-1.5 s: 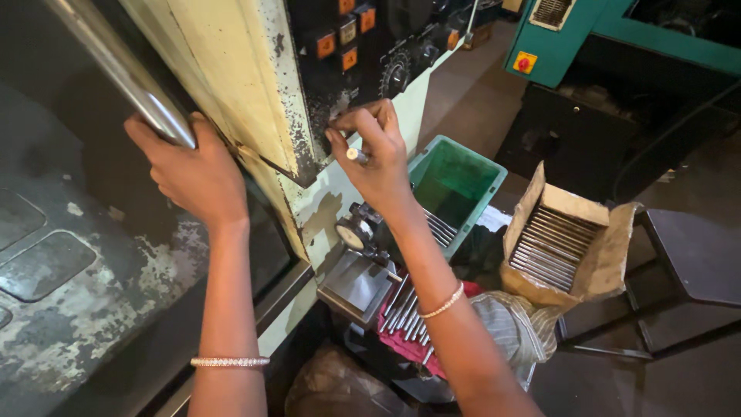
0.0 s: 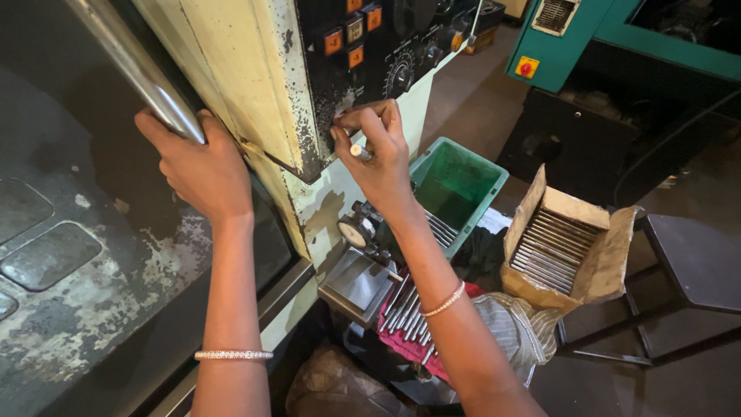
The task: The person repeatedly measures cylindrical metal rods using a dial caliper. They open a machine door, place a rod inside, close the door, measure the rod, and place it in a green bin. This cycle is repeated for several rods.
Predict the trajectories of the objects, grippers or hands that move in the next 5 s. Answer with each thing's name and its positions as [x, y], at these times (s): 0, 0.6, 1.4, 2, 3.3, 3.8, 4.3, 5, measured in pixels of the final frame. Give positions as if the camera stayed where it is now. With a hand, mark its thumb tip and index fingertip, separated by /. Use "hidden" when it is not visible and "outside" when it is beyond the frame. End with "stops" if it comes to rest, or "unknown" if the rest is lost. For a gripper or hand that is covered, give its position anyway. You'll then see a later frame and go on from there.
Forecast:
polished steel rod: [360, 152] [368, 145] [361, 148] [356, 152] [359, 151] [351, 157] [328, 235] [359, 278]
left hand: [202, 115]/[164, 111] [205, 117]/[164, 112] [204, 118]/[165, 112] [204, 121]/[157, 110] [207, 122]/[158, 107] [232, 143]/[170, 132] [243, 149]/[197, 151] [251, 167]/[196, 161]
right hand: [338, 133]/[344, 125] [359, 132]/[347, 123] [341, 135]/[345, 126] [337, 135]/[344, 127] [339, 133]/[343, 128] [338, 131]/[345, 121] [327, 245]/[326, 227] [347, 286]/[349, 277]

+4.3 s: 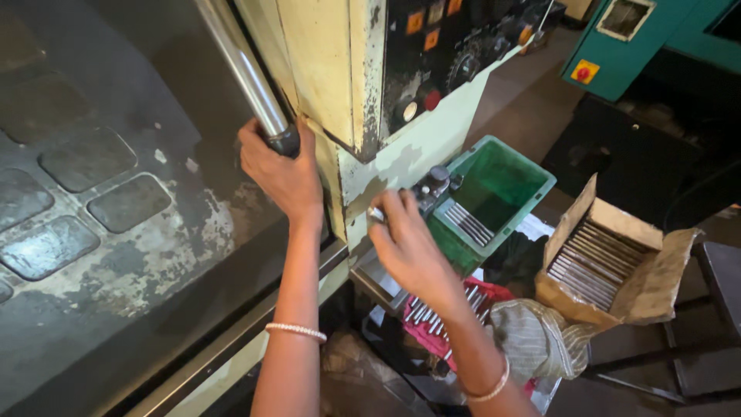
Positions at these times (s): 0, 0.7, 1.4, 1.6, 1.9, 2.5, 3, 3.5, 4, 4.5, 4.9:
polished steel rod: [377, 214] [396, 262] [405, 266] [403, 262] [403, 266] [399, 250] [398, 246] [398, 247] [416, 250] [420, 248] [411, 266]
left hand: [305, 124]/[264, 122] [308, 143]/[261, 131] [306, 152]/[259, 133] [306, 152]/[262, 134] [303, 155]/[262, 136] [302, 154]/[261, 135] [302, 155]/[261, 137] [303, 155]/[262, 136] [302, 154]/[263, 136] [303, 154]/[258, 129] [341, 244]/[312, 226]
right hand: [376, 223]/[376, 207] [384, 268]/[387, 260] [395, 275]/[395, 269] [395, 277]/[397, 271] [396, 280]/[397, 272] [393, 262]/[395, 258] [392, 258]/[396, 255] [392, 256]/[395, 251] [412, 258]/[413, 248] [418, 245]/[423, 242] [404, 275]/[408, 273]

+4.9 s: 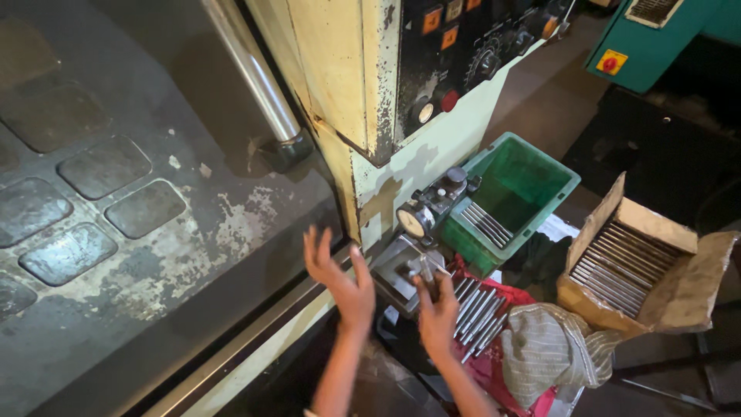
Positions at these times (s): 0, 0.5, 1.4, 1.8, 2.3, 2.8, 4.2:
polished steel rod: [426, 272] [411, 288] [417, 281] [402, 296] [399, 297] [407, 309] [404, 315]
square metal gauge with hole: hidden [386, 311] [405, 303] [396, 314] [391, 313] [401, 324] [398, 318]
left hand: [353, 251]/[323, 233] [367, 307]/[367, 297] [389, 300]/[404, 312] [381, 302]/[391, 313] [379, 299]/[385, 316] [390, 308]/[401, 316] [378, 302]/[389, 306]
right hand: [418, 281]/[423, 279] [399, 304]/[401, 302] [434, 293]/[424, 295] [421, 315]/[418, 297] [418, 322]/[413, 303] [431, 323]/[433, 340] [387, 336]/[397, 341]

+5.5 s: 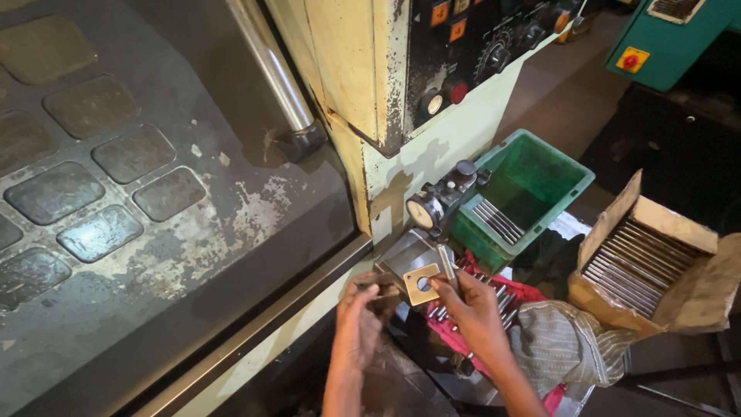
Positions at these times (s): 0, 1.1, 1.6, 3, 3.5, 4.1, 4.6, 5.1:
polished steel rod: [448, 268] [400, 295] [409, 300] [387, 328] [424, 278] [448, 237] [465, 237] [494, 214]
square metal gauge with hole: [423, 284] [399, 304] [401, 306] [382, 306] [404, 292] hidden hidden hidden
dark flat metal gauge: [377, 292] [379, 346] [378, 344] [367, 313] [395, 299] hidden hidden hidden
left hand: [365, 284]/[374, 278] [384, 294]/[399, 310] [390, 289]/[401, 305] [362, 281]/[376, 285] [377, 276]/[403, 276] [394, 279]/[404, 275] [424, 267]/[434, 266] [462, 256]/[470, 257]
right hand: [437, 286]/[432, 288] [417, 311]/[413, 302] [413, 324]/[406, 302] [392, 345]/[388, 311] [417, 296]/[424, 289] [442, 241]/[450, 233] [470, 243]/[474, 238] [508, 221]/[507, 216]

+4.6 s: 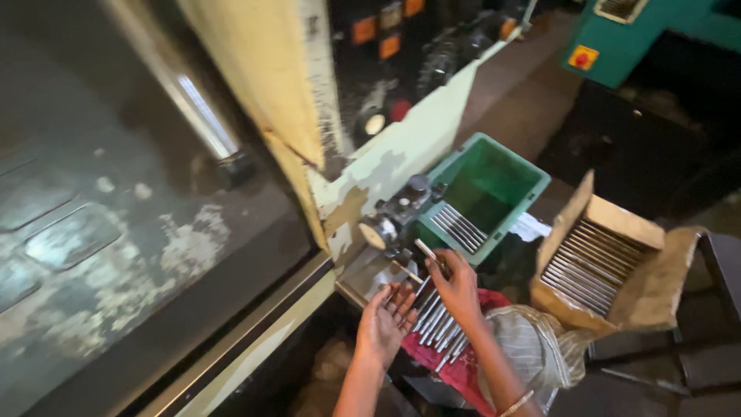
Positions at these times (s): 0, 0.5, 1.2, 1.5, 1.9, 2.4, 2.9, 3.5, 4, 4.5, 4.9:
polished steel rod: [427, 251] [453, 227] [445, 228] [454, 228] [464, 229] stops
polished steel rod: hidden hidden hidden hidden hidden [465, 321] [486, 300] [471, 324] [430, 345] [318, 295] [91, 220]
left hand: [386, 289]/[396, 286] [424, 274]/[433, 274] [456, 300]/[456, 292] [457, 325]/[452, 306] [455, 322]/[453, 315] [460, 320]/[451, 315] [463, 312]/[465, 307] [480, 340]/[477, 314] [432, 367]/[428, 339] [201, 300]/[176, 262] outside
right hand: [431, 261]/[435, 255] [469, 235]/[468, 228] [458, 222]/[453, 223] [468, 218]/[461, 208] [503, 253]/[501, 250] [479, 320]/[480, 318] [480, 304]/[471, 305] [474, 311]/[469, 330] [449, 325]/[433, 336] [301, 279]/[270, 272] [52, 223]/[32, 185]

